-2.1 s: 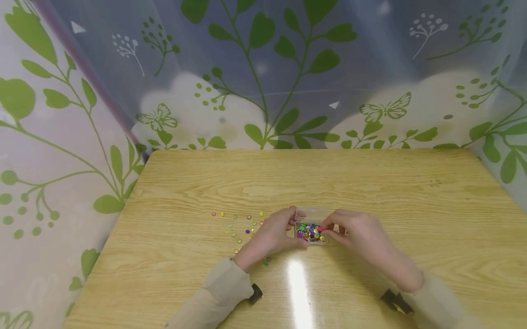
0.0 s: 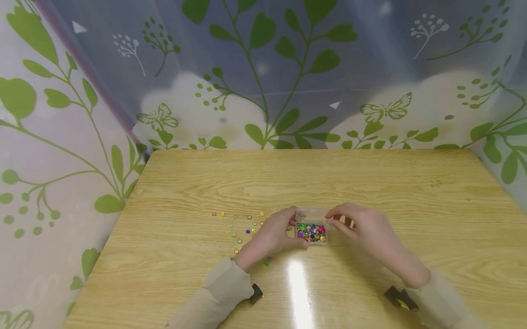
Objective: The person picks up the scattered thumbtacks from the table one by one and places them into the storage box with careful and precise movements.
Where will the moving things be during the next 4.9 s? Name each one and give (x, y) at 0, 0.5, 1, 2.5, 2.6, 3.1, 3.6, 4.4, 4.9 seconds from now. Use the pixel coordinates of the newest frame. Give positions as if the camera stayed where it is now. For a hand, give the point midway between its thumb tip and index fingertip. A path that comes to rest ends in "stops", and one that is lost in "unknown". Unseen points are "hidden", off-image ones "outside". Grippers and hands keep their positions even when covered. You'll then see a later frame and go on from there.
pink thumbtack: (214, 214) (214, 214) (214, 214) (214, 215) (214, 214) (223, 209) (285, 227) hidden hidden
left hand: (305, 229) (305, 229) (304, 231) (216, 211) (217, 211) (225, 206) (284, 222) (289, 215) (234, 202)
right hand: (325, 216) (318, 216) (314, 226) stops

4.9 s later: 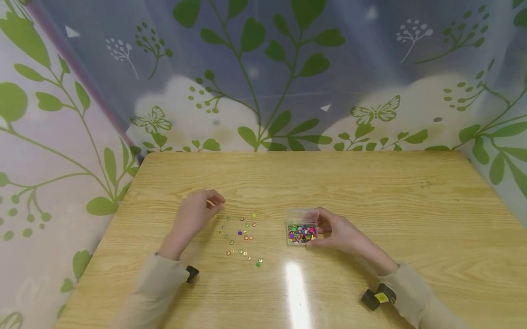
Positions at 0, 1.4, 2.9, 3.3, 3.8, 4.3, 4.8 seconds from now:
yellow thumbtack: (254, 216) hidden (254, 215) (254, 211) (283, 226) (296, 230) hidden
left hand: (226, 204) (273, 221) (256, 214) (257, 210) (281, 223) (294, 227) (254, 206)

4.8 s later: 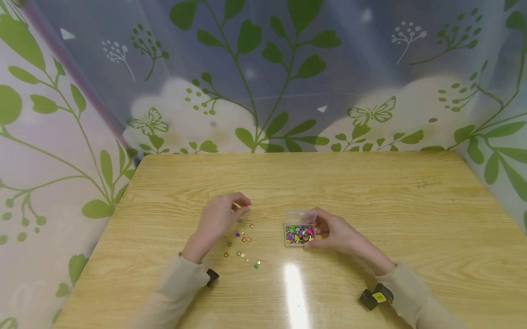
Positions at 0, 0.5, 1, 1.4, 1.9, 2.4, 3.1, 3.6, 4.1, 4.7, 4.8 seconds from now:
dark-rimmed thumbtack: (240, 220) (240, 220) (255, 219) (288, 229) hidden hidden hidden hidden hidden hidden hidden
green thumbtack: (226, 219) (226, 219) (226, 219) (226, 219) (226, 219) (225, 219) (225, 219) (252, 224) (292, 233) hidden hidden
left hand: (252, 207) (241, 216) (256, 216) (287, 227) (289, 221) (240, 203) (227, 214) (254, 220) (291, 229) (263, 215) (258, 217)

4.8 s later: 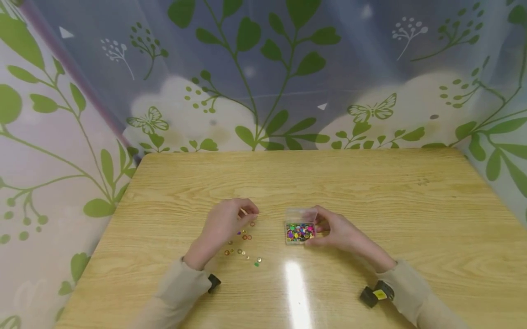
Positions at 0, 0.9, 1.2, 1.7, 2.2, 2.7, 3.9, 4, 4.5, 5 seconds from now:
orange thumbtack: (253, 224) (263, 218) (287, 224) hidden hidden hidden hidden hidden hidden hidden
left hand: (258, 215) (264, 215) (286, 222) (289, 216) (252, 212) (246, 215) (274, 214) (263, 210) (226, 220) (228, 214)

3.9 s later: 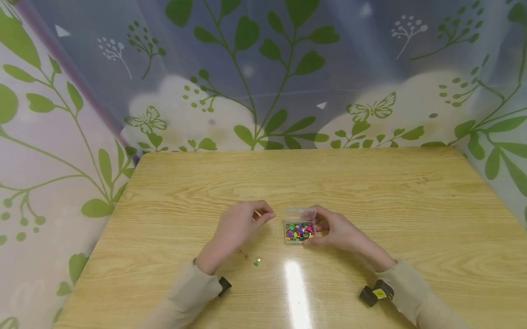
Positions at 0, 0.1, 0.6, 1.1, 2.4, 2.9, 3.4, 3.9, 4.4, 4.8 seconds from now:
yellow thumbtack: (217, 232) (217, 232) (217, 232) (217, 232) (217, 232) (217, 232) (217, 230) (245, 229) (288, 233) hidden
left hand: (273, 214) (262, 209) (225, 220) (227, 213) (268, 213) (226, 221) (219, 224) (246, 224) (289, 230) (276, 220)

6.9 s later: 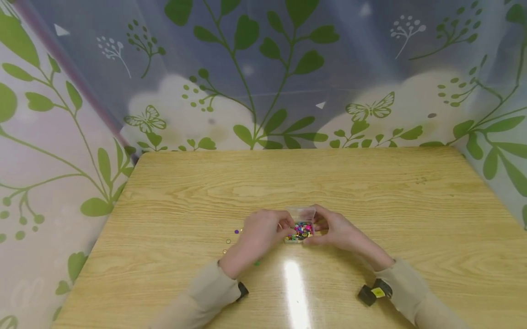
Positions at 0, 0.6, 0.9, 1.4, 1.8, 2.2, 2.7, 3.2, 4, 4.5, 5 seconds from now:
yellow thumbtack: (241, 230) (241, 230) (241, 230) (241, 228) (265, 226) (290, 232) hidden hidden hidden hidden hidden
purple thumbtack: (236, 231) (236, 231) (236, 231) (236, 231) (236, 231) (236, 231) (237, 232) (237, 232) (265, 228) (294, 230) hidden
left hand: (293, 227) (267, 217) (247, 222) (244, 221) (266, 223) (289, 228) (277, 220) (243, 227) (266, 226) (293, 228) (269, 219)

